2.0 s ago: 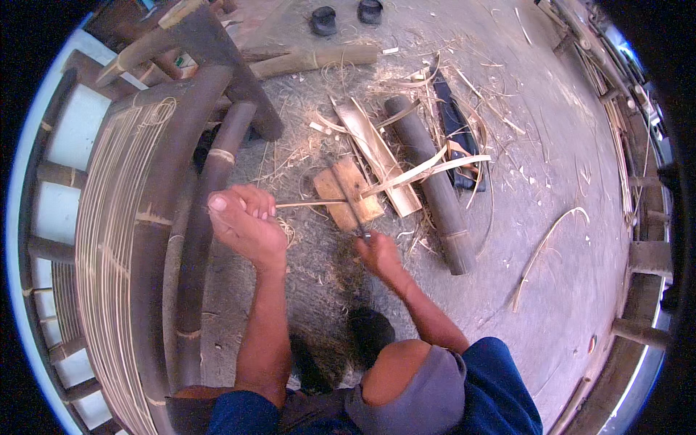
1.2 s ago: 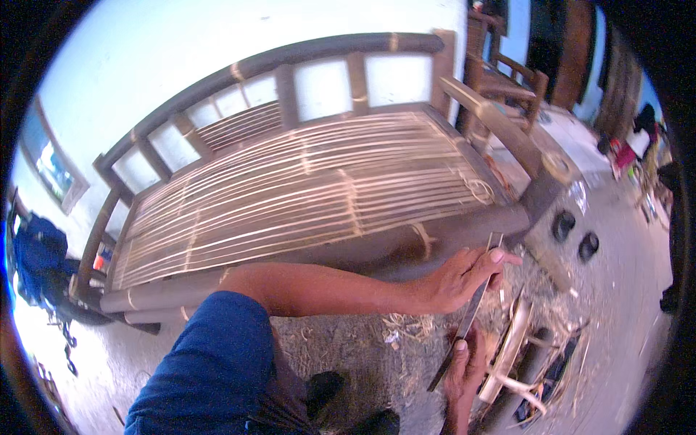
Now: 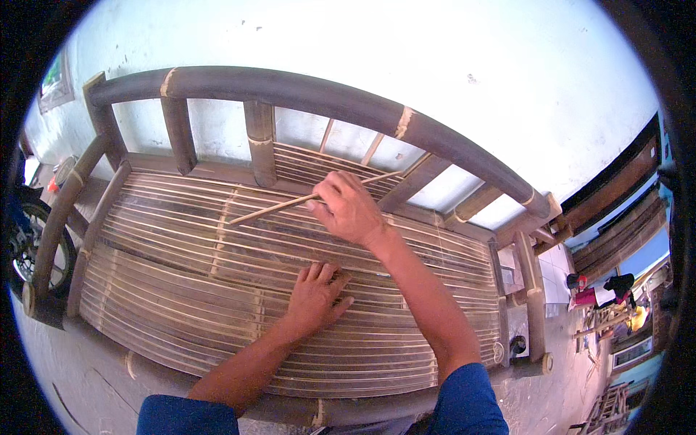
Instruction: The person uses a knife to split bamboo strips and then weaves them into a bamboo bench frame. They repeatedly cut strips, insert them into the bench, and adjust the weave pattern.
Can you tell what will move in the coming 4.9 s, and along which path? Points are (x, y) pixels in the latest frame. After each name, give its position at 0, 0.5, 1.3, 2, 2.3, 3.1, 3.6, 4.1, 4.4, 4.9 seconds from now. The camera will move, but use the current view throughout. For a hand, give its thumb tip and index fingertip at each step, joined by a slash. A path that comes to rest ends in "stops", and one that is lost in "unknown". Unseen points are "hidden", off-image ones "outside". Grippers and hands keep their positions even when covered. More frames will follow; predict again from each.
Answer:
thin trimmed bamboo slat: (315, 197) (334, 152) (335, 148) (339, 139) (338, 139) (340, 140) (343, 143) (341, 139) (341, 140) (341, 150)
right hand: (308, 205)/(320, 195) (334, 158)/(340, 153) (288, 137)/(299, 138) (290, 125)/(302, 128) (293, 123)/(305, 127) (292, 125)/(307, 127) (297, 129)/(315, 132) (296, 125)/(305, 124) (292, 122)/(299, 122) (280, 133)/(286, 133)

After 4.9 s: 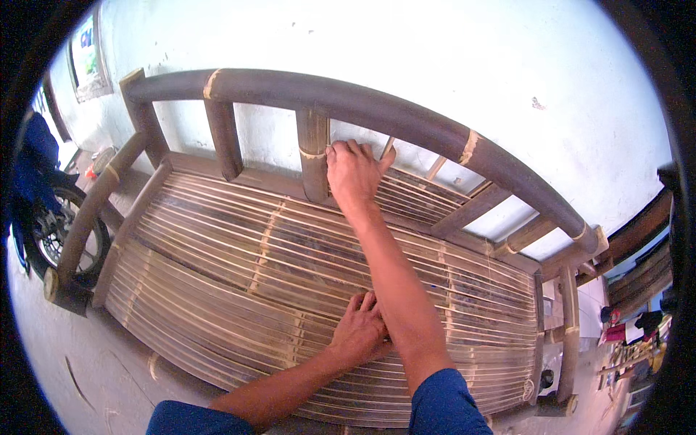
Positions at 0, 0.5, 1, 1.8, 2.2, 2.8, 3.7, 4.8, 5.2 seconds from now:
left hand: (390, 340)/(394, 310) (396, 335)/(397, 310) (398, 333)/(398, 310) (399, 333)/(401, 310) (400, 333)/(399, 311) (396, 332)/(393, 310) (392, 327)/(395, 304) (389, 314)/(393, 291) (387, 301)/(385, 270)
right hand: (334, 147)/(340, 146) (424, 172)/(434, 173) (390, 191)/(409, 167) (338, 149)/(345, 151) (344, 155)/(349, 157) (327, 174)/(341, 151) (405, 262)/(416, 248) (435, 342)/(449, 318) (468, 394)/(480, 378)

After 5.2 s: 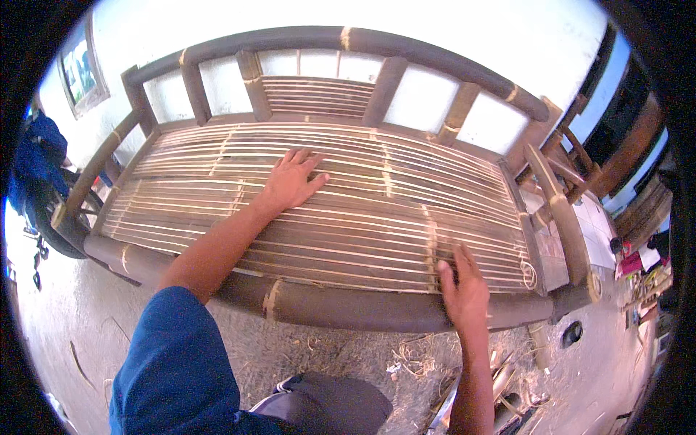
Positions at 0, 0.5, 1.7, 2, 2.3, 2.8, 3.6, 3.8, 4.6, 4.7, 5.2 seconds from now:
left hand: (326, 177)/(321, 155) (322, 171)/(314, 153) (328, 177)/(321, 157) (329, 176)/(322, 156) (327, 175)/(319, 155) (315, 166)/(312, 149) (317, 169)/(312, 152) (318, 174)/(314, 154) (335, 179)/(328, 160) (335, 179)/(329, 160) (329, 179)/(324, 164)
right hand: (439, 264)/(451, 248) (431, 262)/(439, 250) (433, 264)/(441, 254) (433, 263)/(441, 253) (434, 263)/(440, 255) (429, 262)/(437, 259) (427, 264)/(435, 257) (429, 265)/(436, 254) stops

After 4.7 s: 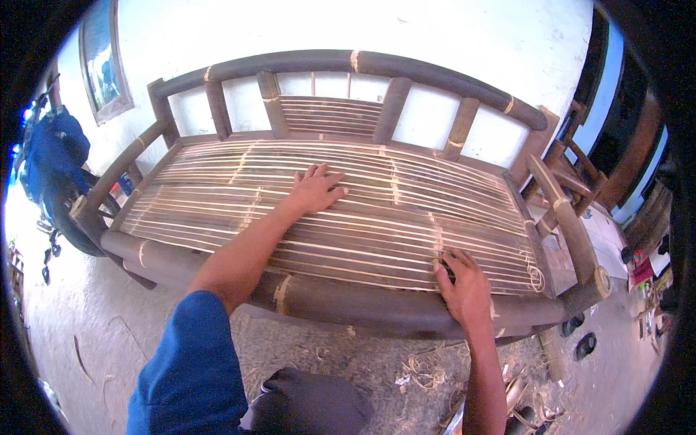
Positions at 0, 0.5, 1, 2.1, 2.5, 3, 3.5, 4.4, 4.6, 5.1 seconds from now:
long steel knife: (456, 422) (456, 422) (456, 422) (456, 422) (470, 423) (543, 422) (555, 387) (556, 391) (570, 399) (560, 404)
wide split bamboo section: (513, 395) (513, 395) (513, 395) (518, 404) (505, 382) (509, 368) (508, 382) (497, 384) (501, 386) (507, 396)
left hand: (347, 192)/(342, 175) (341, 192)/(337, 179) (333, 165)/(335, 152) (520, 376)/(511, 379) (514, 376)/(510, 367) (511, 372)/(510, 358) (508, 381)/(506, 370) (488, 386)/(492, 376) (484, 389)/(490, 380) (499, 386)/(504, 367)
right hand: (440, 267)/(447, 257) (437, 266)/(445, 255) (433, 347)/(454, 325) outside outside outside (492, 409)/(497, 409) (492, 411)/(501, 406) (498, 423)/(503, 423) (498, 418)/(501, 420)

